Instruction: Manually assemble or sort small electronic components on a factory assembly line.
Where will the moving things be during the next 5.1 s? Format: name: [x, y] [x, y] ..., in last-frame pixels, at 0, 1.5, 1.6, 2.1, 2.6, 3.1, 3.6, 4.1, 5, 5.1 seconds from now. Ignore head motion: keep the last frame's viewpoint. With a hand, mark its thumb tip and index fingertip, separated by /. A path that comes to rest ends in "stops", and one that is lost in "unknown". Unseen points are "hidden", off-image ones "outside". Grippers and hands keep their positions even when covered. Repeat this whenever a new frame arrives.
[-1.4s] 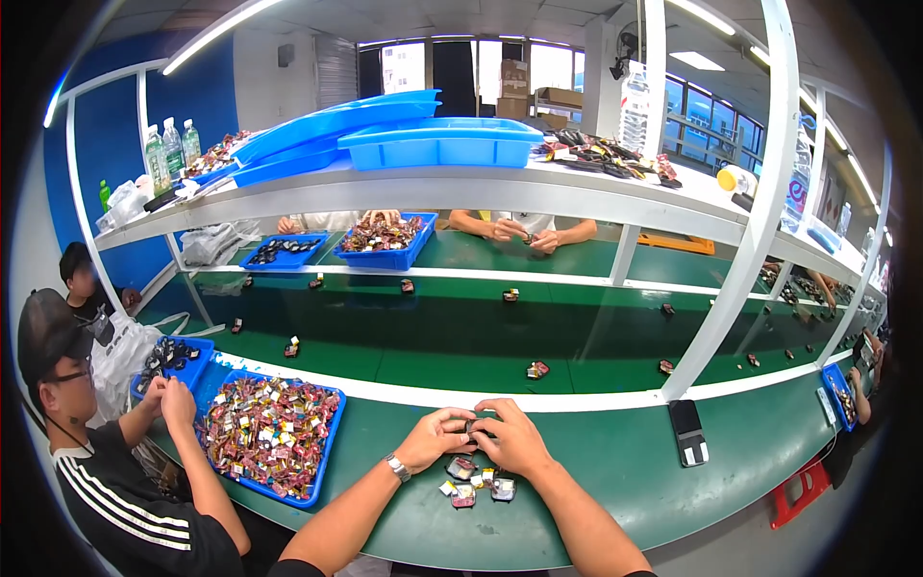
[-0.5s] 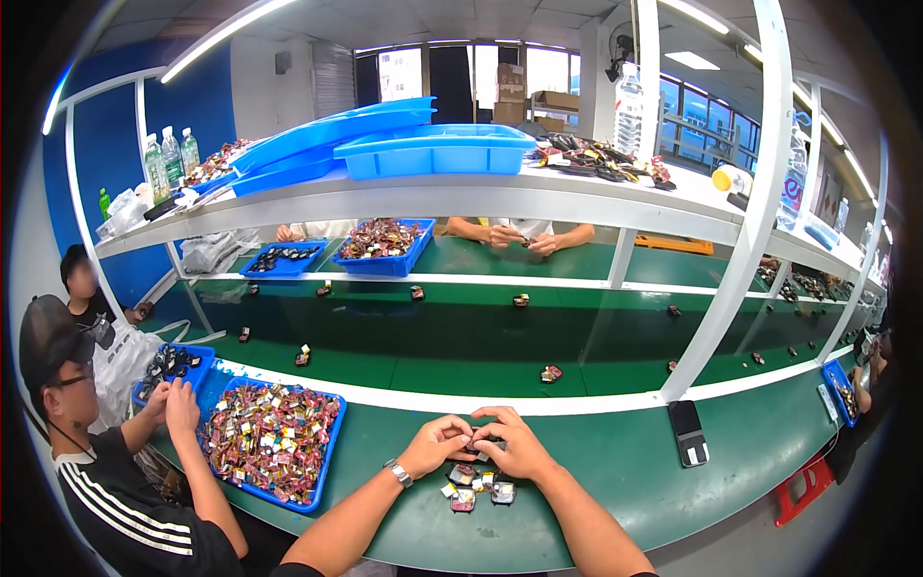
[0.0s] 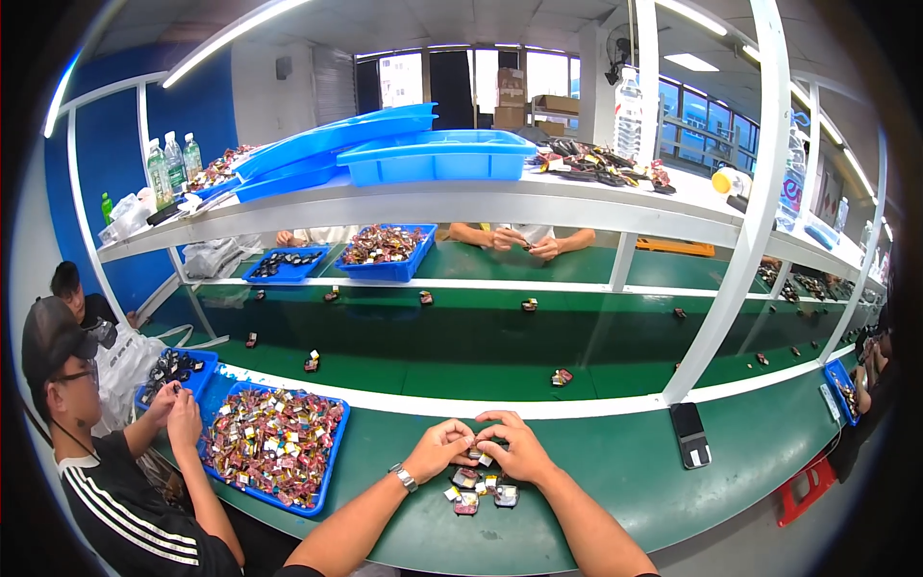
small black electronic module with red circuit board: [477, 450] [473, 434] stops
right hand: [481, 447]/[479, 442] [474, 444]/[469, 436] [472, 446]/[468, 436] [477, 440]/[476, 432] [477, 434]/[481, 429] stops

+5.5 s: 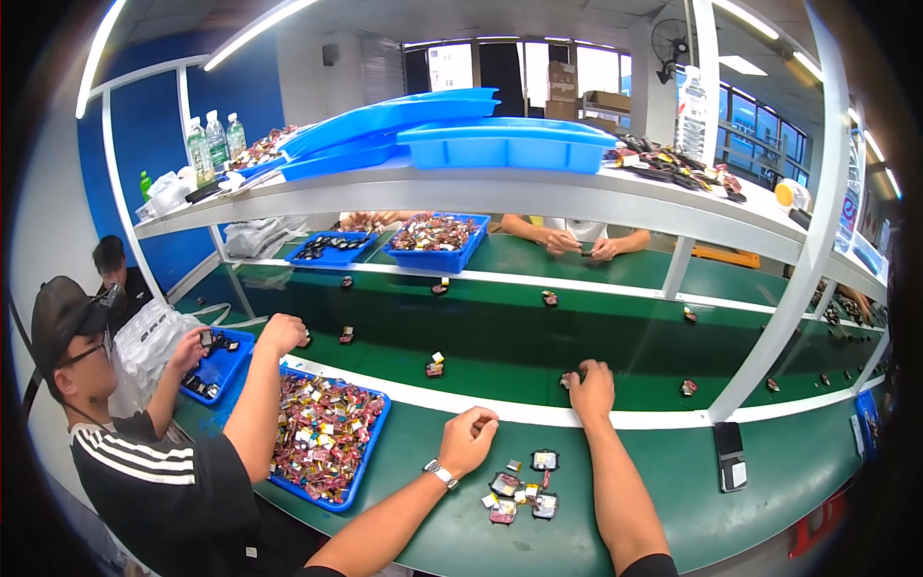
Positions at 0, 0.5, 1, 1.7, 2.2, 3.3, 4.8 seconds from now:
small black electronic module with red circuit board: [570, 381] [593, 382] stops
small black electronic module with red circuit board: [436, 368] [474, 406] [517, 447] [522, 443] stops
left hand: [492, 423]/[494, 420] [509, 441]/[509, 434] [500, 418]/[515, 427] [509, 436]/[519, 427] [512, 439]/[517, 429] stops
right hand: [577, 373]/[585, 366] [440, 371]/[461, 349] [524, 460]/[517, 425] [525, 440]/[528, 427] [527, 447]/[525, 437] [535, 453]/[527, 441] [523, 451]/[520, 444]

